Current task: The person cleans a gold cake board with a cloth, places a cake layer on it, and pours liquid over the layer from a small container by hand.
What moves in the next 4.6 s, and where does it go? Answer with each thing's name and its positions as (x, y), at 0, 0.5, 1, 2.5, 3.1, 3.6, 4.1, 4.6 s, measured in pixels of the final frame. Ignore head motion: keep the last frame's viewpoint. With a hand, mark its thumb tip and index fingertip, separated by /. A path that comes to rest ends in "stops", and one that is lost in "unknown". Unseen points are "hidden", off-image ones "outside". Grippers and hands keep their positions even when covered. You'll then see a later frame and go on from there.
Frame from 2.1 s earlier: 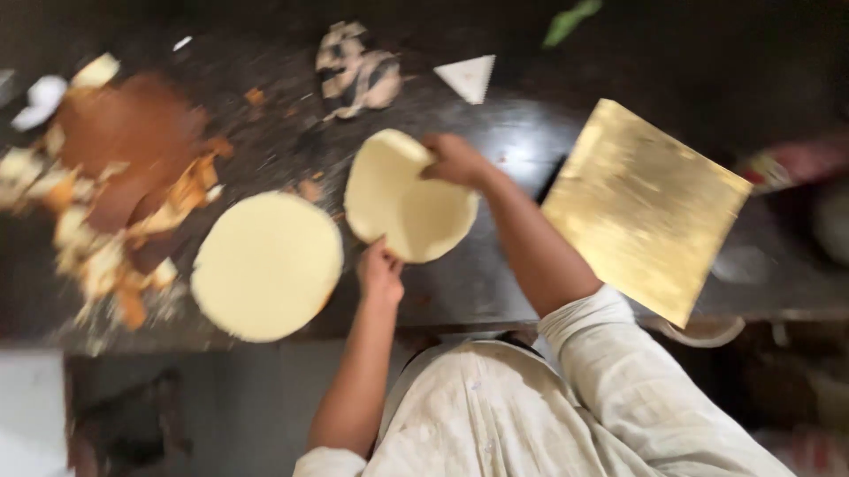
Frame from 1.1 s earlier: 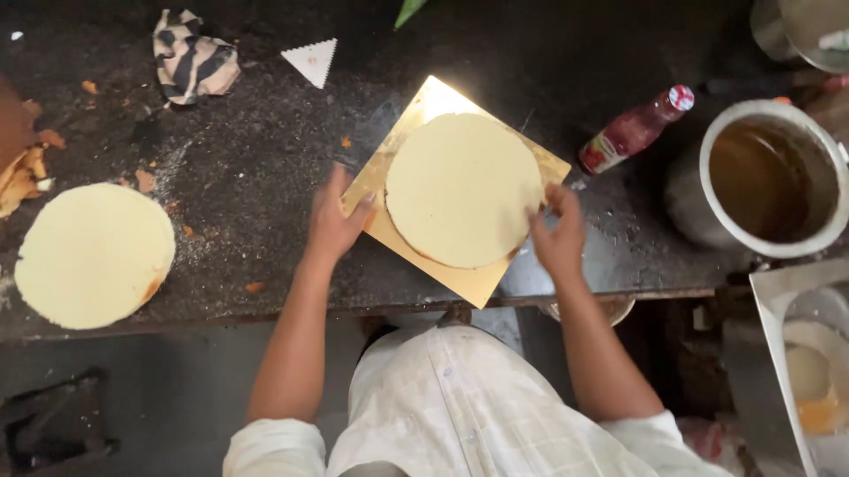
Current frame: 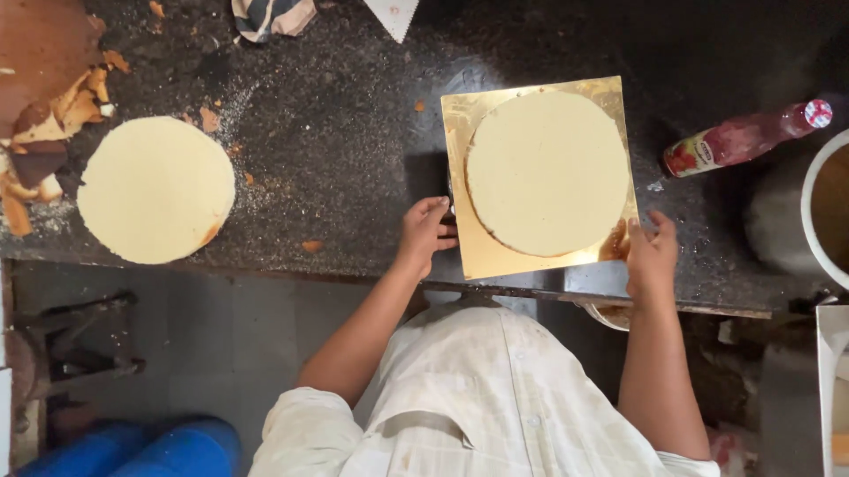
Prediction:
round sponge cake layer: (548, 172) (539, 170) (533, 165) (538, 176) (555, 198) (538, 176) (515, 165) (525, 163)
square gold cake board: (541, 176) (535, 173) (528, 168) (533, 179) (551, 203) (535, 182) (515, 166) (523, 166)
left hand: (448, 203)/(450, 204) (433, 204)/(444, 205) (390, 205)/(412, 216) (433, 149)/(434, 143) (472, 177)/(467, 161) (466, 178)/(439, 149) (514, 192)/(497, 152) (525, 189)/(513, 147)
right hand: (632, 220)/(646, 209) (624, 219)/(626, 211) (620, 209)/(620, 202) (634, 209)/(619, 199) (639, 212)/(626, 195) (629, 270)/(657, 236) (644, 260)/(669, 252) (794, 225)/(824, 193)

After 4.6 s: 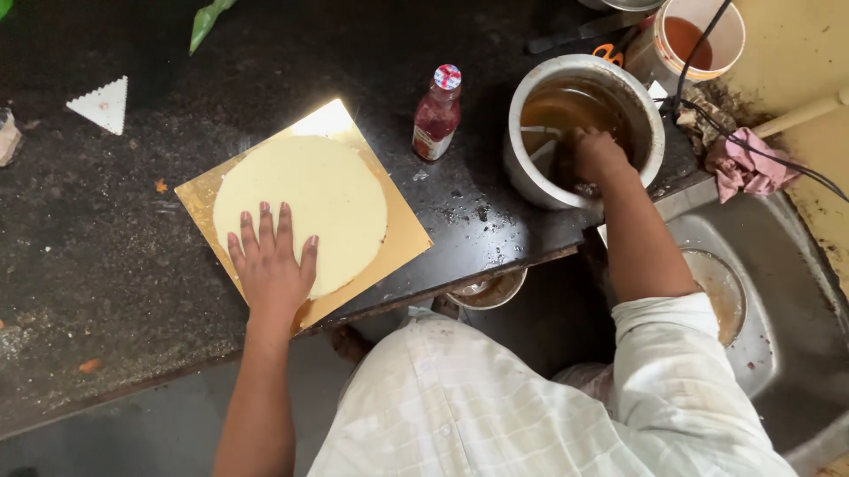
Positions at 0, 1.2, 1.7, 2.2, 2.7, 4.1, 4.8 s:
round sponge cake layer: (301, 216) (300, 230) (302, 231) (302, 227) (300, 222) (291, 232) (299, 229)
square gold cake board: (305, 217) (301, 232) (303, 232) (301, 228) (303, 223) (289, 232) (298, 229)
small clear plastic cup: (547, 148) (403, 198) (373, 207) (353, 202) (568, 127) (349, 197) (339, 183)
left hand: (313, 240)/(283, 206) (216, 246)/(199, 224) (210, 243)/(202, 220) (213, 245)/(211, 219) (294, 245)/(274, 223) (178, 228)/(206, 189) (190, 213)/(218, 181)
right hand: (572, 161)/(579, 127) (394, 227)/(389, 167) (367, 240)/(354, 185) (358, 234)/(333, 183) (556, 147)/(585, 98) (346, 233)/(339, 170) (335, 218)/(321, 156)

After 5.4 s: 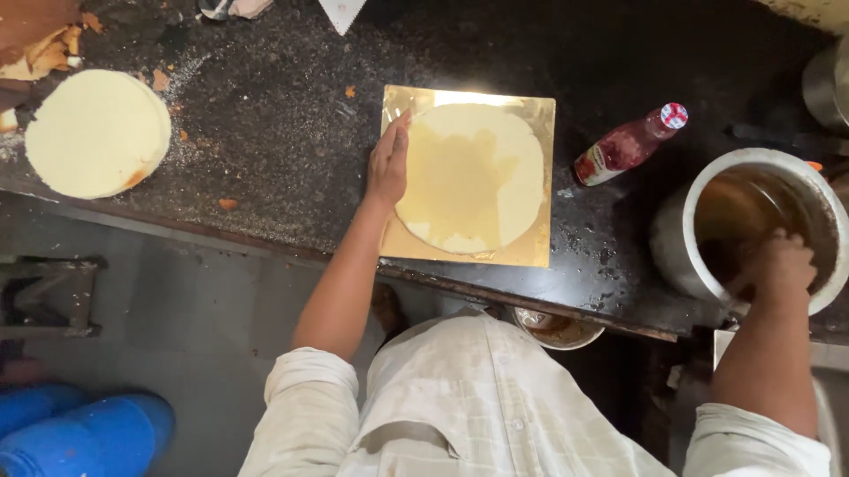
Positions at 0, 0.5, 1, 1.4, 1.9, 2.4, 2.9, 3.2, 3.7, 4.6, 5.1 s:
small clear plastic cup: (753, 265) (758, 243) (547, 193) (562, 212) (539, 187) (515, 155) (763, 241) (729, 237) (663, 229) (493, 186) (496, 198)
left hand: (400, 128)/(408, 109) (404, 111)/(415, 94) (408, 121)/(423, 105) (406, 124)/(418, 105) (401, 126)/(417, 108) (398, 125)/(414, 106) (392, 121)/(404, 101) (393, 117)/(401, 99) (405, 111)/(421, 92) (411, 126)/(422, 105) (400, 114)/(415, 94)
right hand: (742, 242)/(788, 228) (749, 252)/(782, 224) (547, 215)/(558, 165) (551, 232)/(562, 179) (523, 208)/(537, 154) (503, 183)/(523, 126) (751, 244)/(797, 219) (731, 253)/(742, 238) (659, 251)/(672, 208) (495, 210)/(506, 156) (484, 220)/(486, 158)

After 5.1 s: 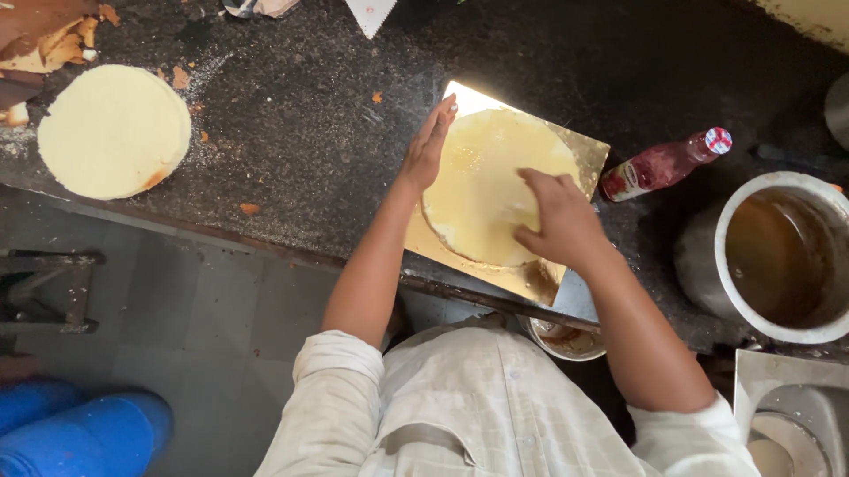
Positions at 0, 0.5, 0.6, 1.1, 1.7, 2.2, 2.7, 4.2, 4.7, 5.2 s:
round sponge cake layer: (500, 187) (498, 179) (498, 179) (499, 181) (502, 186) (500, 189) (503, 182) (518, 175) stops
square gold cake board: (497, 193) (495, 181) (495, 182) (499, 183) (503, 187) (502, 191) (502, 186) (516, 175) (520, 175) (522, 170)
small clear plastic cup: (533, 205) (768, 205) (775, 241) (793, 258) (563, 177) (516, 161) (640, 230) (708, 228) stops
left hand: (440, 116)/(451, 95) (433, 110)/(443, 92) (435, 110)/(446, 93) (446, 114)/(445, 94) (453, 102)/(459, 84) (456, 106)/(463, 88) (481, 132)/(467, 103) (550, 232)/(541, 174) (546, 222)/(539, 174) (544, 220)/(537, 175)
right hand: (519, 227)/(525, 164) (719, 206)/(781, 184) (746, 238)/(811, 218) (769, 268)/(804, 247) (549, 200)/(566, 152) (509, 182)/(523, 132) (619, 242)/(650, 228) (594, 167)/(595, 181) (577, 179)/(573, 192) (770, 184)/(760, 184)

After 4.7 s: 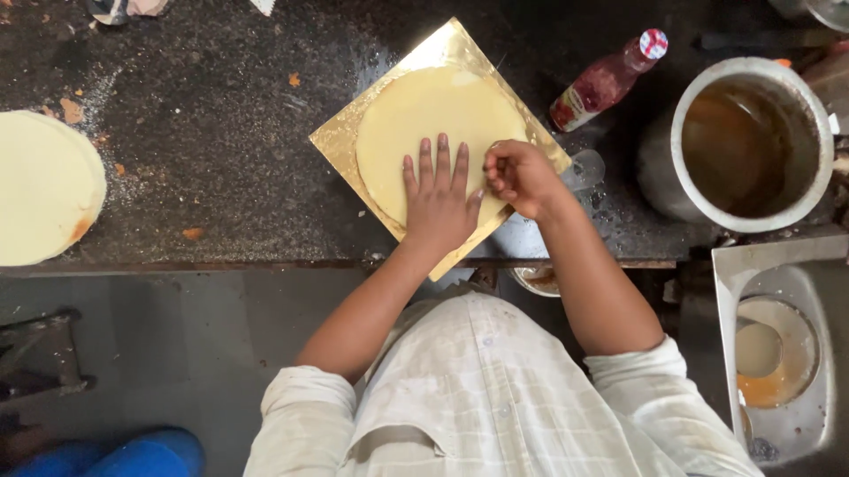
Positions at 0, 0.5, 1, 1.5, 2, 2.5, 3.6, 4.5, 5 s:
round sponge cake layer: (442, 151) (442, 148) (438, 152) (440, 148) (451, 163) (451, 167) (443, 148) (471, 150) (474, 151)
square gold cake board: (442, 150) (441, 145) (439, 152) (443, 148) (454, 163) (450, 169) (446, 151) (469, 156) (473, 156)
left hand: (479, 192)/(460, 145) (475, 192)/(458, 147) (493, 198)/(475, 149) (496, 185)/(481, 125) (492, 208)/(481, 150) (479, 199)/(465, 148) (479, 199)/(466, 149) (379, 127)/(382, 101) (405, 93)/(416, 66)
right hand: (501, 142)/(499, 157) (692, 106)/(682, 109) (749, 153)/(754, 155) (525, 129)/(530, 142) (513, 96)/(513, 110) (478, 93)/(480, 106) (704, 97)/(713, 112) (431, 115)/(426, 131) (409, 185)/(417, 131)

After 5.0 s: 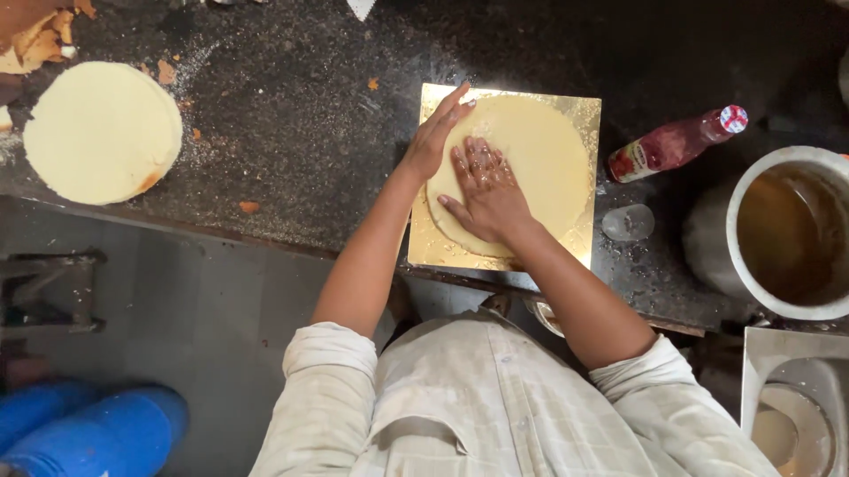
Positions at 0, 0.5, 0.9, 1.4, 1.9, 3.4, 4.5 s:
round sponge cake layer: (508, 175) (496, 175) (487, 182) (486, 174) (488, 174) (492, 161) (490, 152)
square gold cake board: (505, 179) (497, 180) (487, 186) (481, 181) (485, 180) (485, 162) (483, 152)
left hand: (453, 109)/(466, 85) (481, 78)/(490, 82) (516, 77)/(515, 70) (511, 89)/(512, 52) (481, 75)/(484, 47) (420, 105)/(435, 79) (410, 123)/(411, 97)
right hand: (440, 196)/(456, 146) (456, 180)/(470, 137) (465, 154)/(479, 123) (460, 149)/(482, 119) (440, 149)/(465, 112) (432, 153)/(447, 110) (433, 151)/(447, 109)

